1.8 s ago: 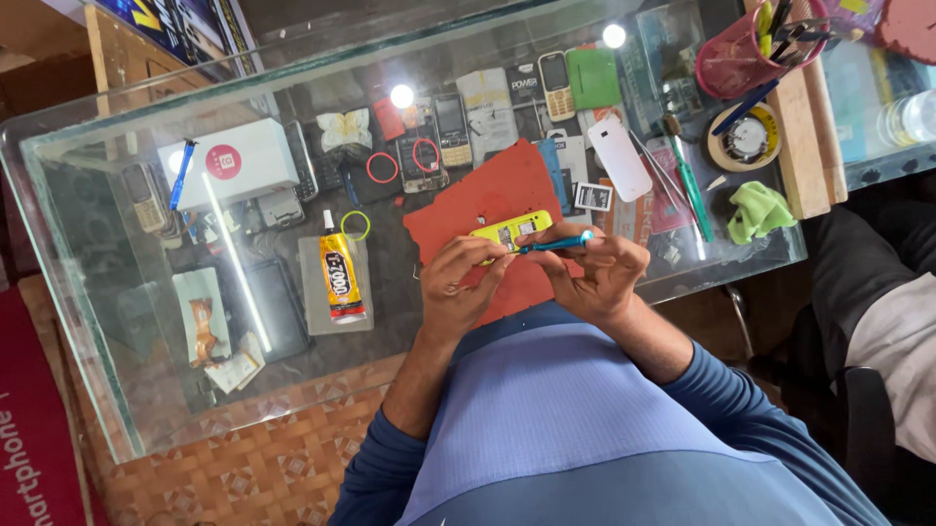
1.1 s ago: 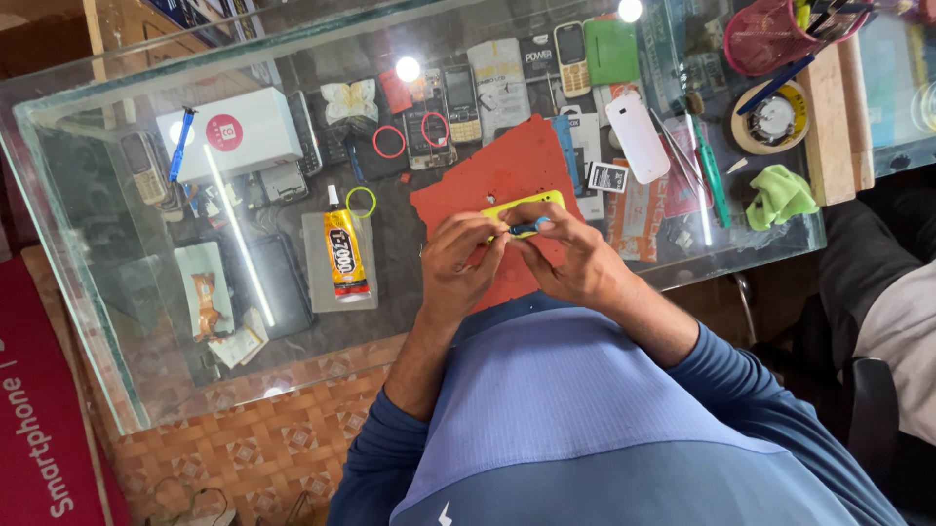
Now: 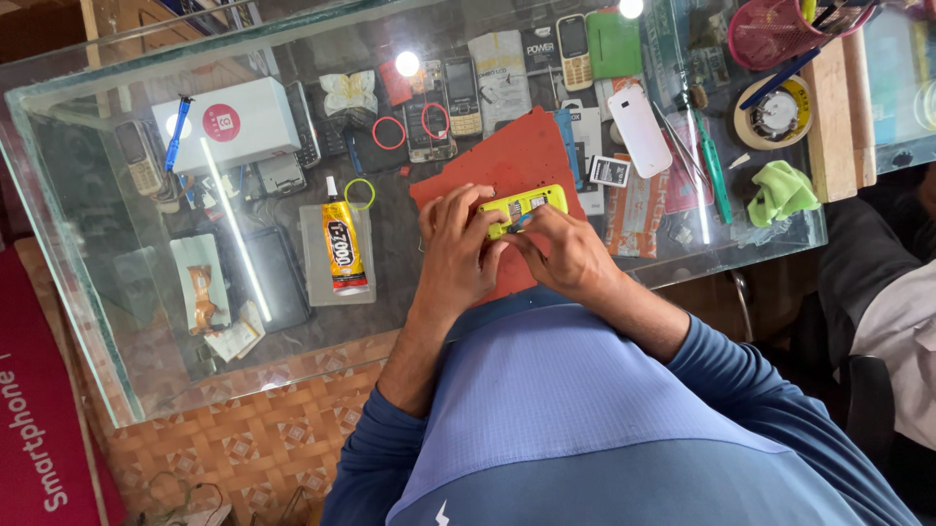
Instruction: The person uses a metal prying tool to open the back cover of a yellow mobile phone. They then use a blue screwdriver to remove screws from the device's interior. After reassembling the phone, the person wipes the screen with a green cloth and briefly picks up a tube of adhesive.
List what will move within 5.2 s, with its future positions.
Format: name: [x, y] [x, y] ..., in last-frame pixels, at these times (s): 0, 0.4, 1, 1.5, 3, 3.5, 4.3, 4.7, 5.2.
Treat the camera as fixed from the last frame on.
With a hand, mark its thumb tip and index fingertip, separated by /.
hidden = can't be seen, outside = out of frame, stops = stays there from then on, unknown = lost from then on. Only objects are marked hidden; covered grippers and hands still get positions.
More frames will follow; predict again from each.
teal-blue screwdriver: [522, 222] [497, 240] [501, 242] [508, 245] [510, 252] [674, 146] [636, 163] [536, 249] [558, 229]
left hand: [501, 242]/[501, 217] [497, 237]/[485, 205] [502, 237]/[480, 212] [500, 237]/[478, 213] [504, 238]/[478, 210] [502, 235]/[487, 209] [505, 242]/[496, 232] [512, 267]/[513, 256] [496, 260]/[494, 251]
right hand: [513, 239]/[528, 225] [505, 254]/[507, 245] [509, 255]/[509, 250] [506, 254]/[514, 254] [513, 256]/[524, 264] [662, 170]/[681, 141] [633, 179]/[647, 171] [519, 259]/[529, 257] [538, 238]/[560, 212]

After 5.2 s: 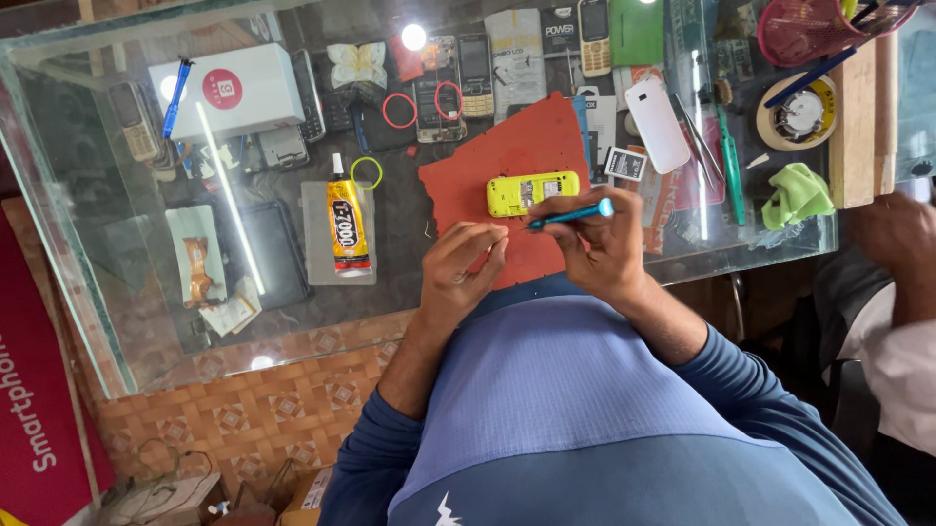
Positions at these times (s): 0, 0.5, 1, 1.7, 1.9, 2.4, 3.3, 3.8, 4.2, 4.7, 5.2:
teal-blue screwdriver: [570, 215] [547, 231] [511, 246] [495, 211] [494, 213] [489, 219] [488, 215] [488, 221] [499, 212] [523, 198] [538, 205]
left hand: [503, 243]/[501, 234] [510, 244]/[501, 236] [500, 239]/[496, 232] [482, 227]/[489, 209] [485, 228]/[488, 212] [495, 216]/[482, 178] [500, 214]/[488, 178] [493, 217]/[488, 178] [493, 217]/[485, 179] [502, 219]/[488, 177] [507, 216]/[471, 176]
right hand: [548, 223]/[575, 197] [535, 241]/[577, 231] [516, 253]/[520, 245] [509, 218]/[512, 205] [505, 217]/[511, 205] [488, 236]/[505, 221] [490, 229]/[495, 219] [501, 235]/[497, 233] [498, 233]/[505, 224] [504, 216]/[530, 206] [533, 214]/[557, 194]

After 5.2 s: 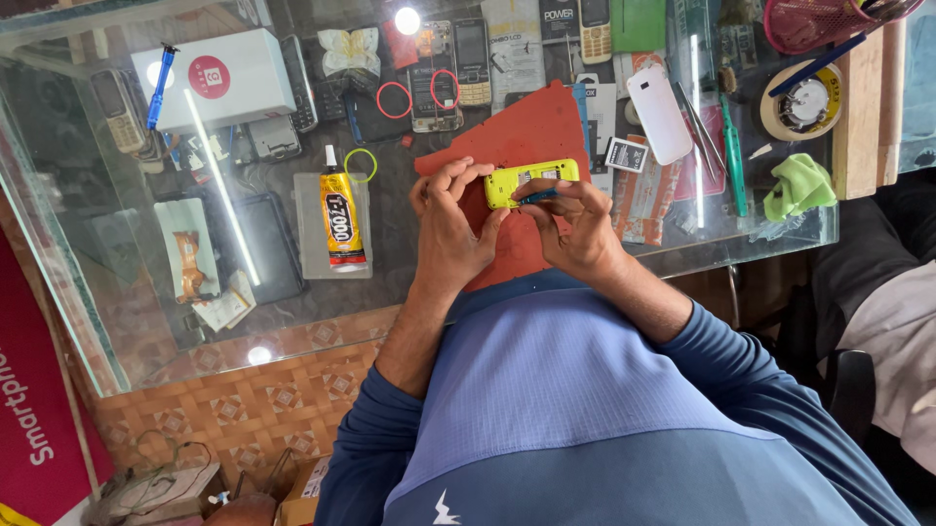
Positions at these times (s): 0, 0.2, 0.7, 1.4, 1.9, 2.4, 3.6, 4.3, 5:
yellow and white keypad phone: [532, 183] [532, 183] [533, 182] [527, 181] [478, 205] [484, 205] [504, 202] [518, 173] [522, 175]
teal-blue screwdriver: [538, 196] [532, 201] [522, 201] [718, 81] [722, 97] stops
black and white phone battery: [626, 153] [626, 153] [626, 153] [626, 153] [618, 154] [606, 190] [503, 217] hidden hidden
left hand: [506, 206]/[468, 165] [507, 205]/[465, 167] [505, 206]/[470, 164] [504, 201]/[479, 155] [440, 179]/[476, 160] [450, 181]/[501, 172] [453, 185]/[510, 177] [486, 180]/[497, 153] [492, 174]/[484, 127]
right hand: [533, 204]/[558, 185] [523, 210]/[548, 194] [517, 212]/[534, 203] [688, 133]/[688, 118] [607, 170]/[615, 131] [588, 191]/[601, 180] [513, 222]/[500, 197] [543, 187]/[528, 178] [544, 189]/[531, 178]

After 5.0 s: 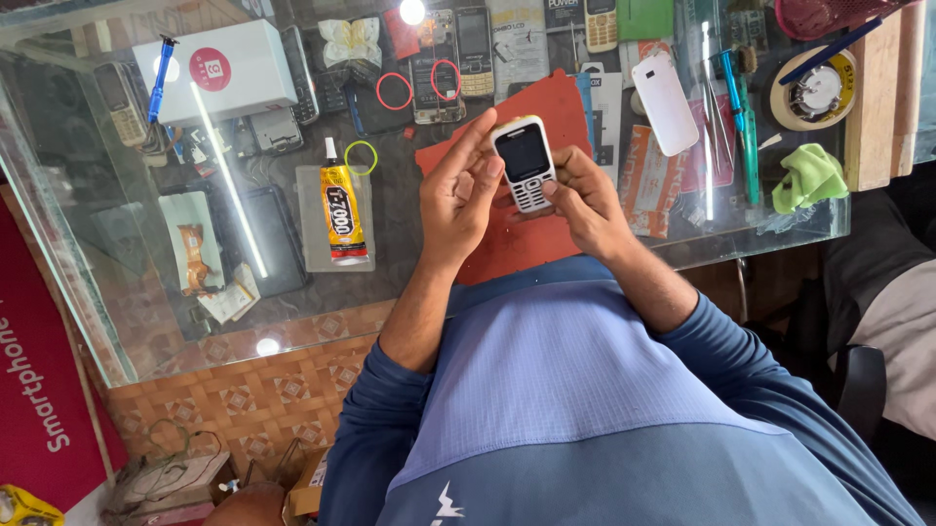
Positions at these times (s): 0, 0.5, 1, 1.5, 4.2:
left hand: [496, 165]/[487, 117] [529, 165]/[504, 123] [540, 179]/[502, 121] [509, 172]/[520, 164] [553, 201]/[525, 137]
right hand: [549, 180]/[536, 170] [543, 186]/[532, 185] [542, 184]/[533, 184] [545, 181]/[532, 177] outside

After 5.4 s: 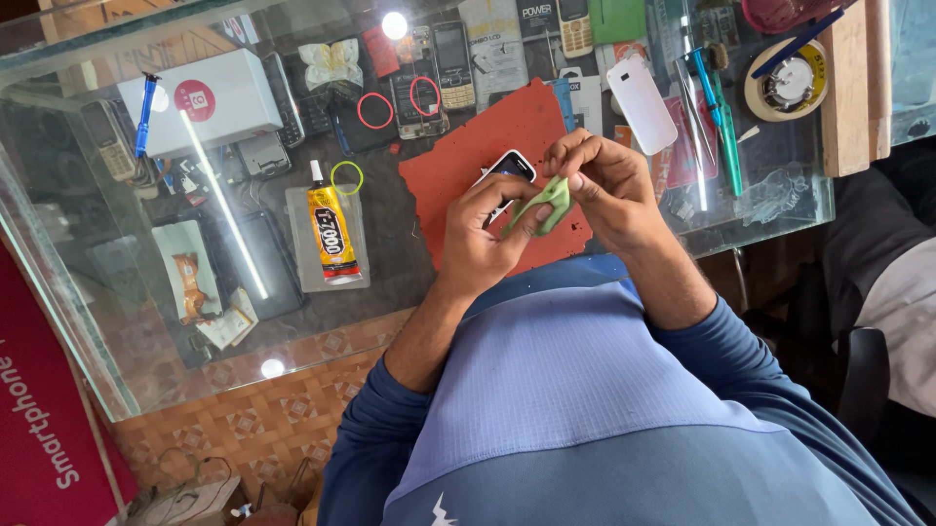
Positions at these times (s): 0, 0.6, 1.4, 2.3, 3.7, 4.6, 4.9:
green cloth: [543, 206] [534, 206] [508, 186] [529, 173] [502, 199] [500, 203] [593, 177]
left hand: [551, 209]/[541, 197] [524, 222]/[519, 232] [497, 223]/[473, 189] stops
right hand: [570, 178]/[568, 175] [543, 211]/[553, 196] [516, 208]/[490, 184] [525, 197]/[507, 172] [512, 216]/[496, 193] [515, 225]/[499, 201] [598, 148]/[579, 130]

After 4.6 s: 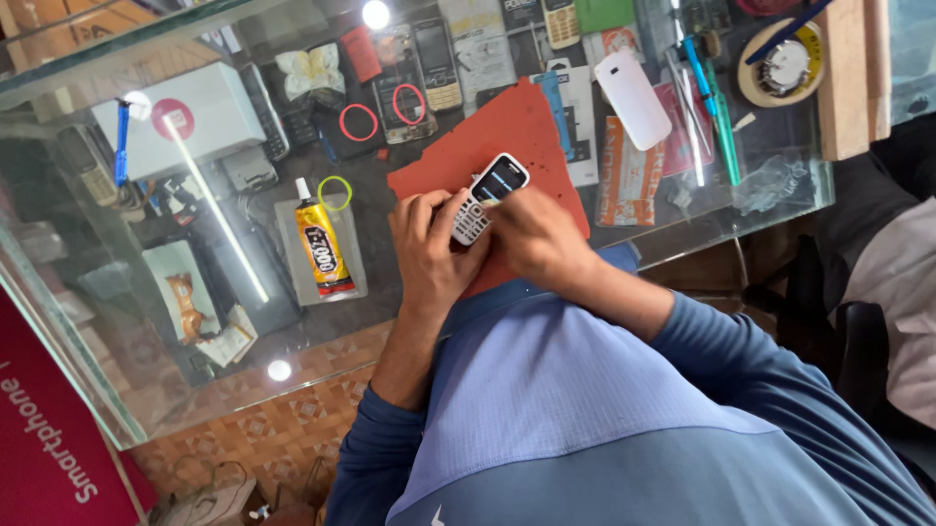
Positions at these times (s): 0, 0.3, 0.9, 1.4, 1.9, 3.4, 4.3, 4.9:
yellow and white keypad phone: [487, 199] [489, 200] [471, 196] [469, 195] [493, 217] [512, 215] [524, 190] [589, 102]
green cloth: [490, 205] [582, 173] [800, 98] stops
white phone back cover: [633, 99] [633, 99] [632, 101] [518, 173] [495, 215] hidden hidden hidden
left hand: [488, 225]/[464, 192] [492, 223]/[464, 192] [478, 221]/[468, 202] [467, 194]/[463, 165] [498, 225]/[497, 185] [494, 211]/[503, 193] [516, 233]/[516, 244] [336, 226]/[266, 219]
right hand: [506, 226]/[488, 203] [587, 142]/[566, 124] [629, 137]/[657, 102] [544, 203]/[536, 196] [519, 207]/[530, 157] [521, 174]/[512, 170] [526, 164]/[524, 157] [584, 92]/[589, 64]

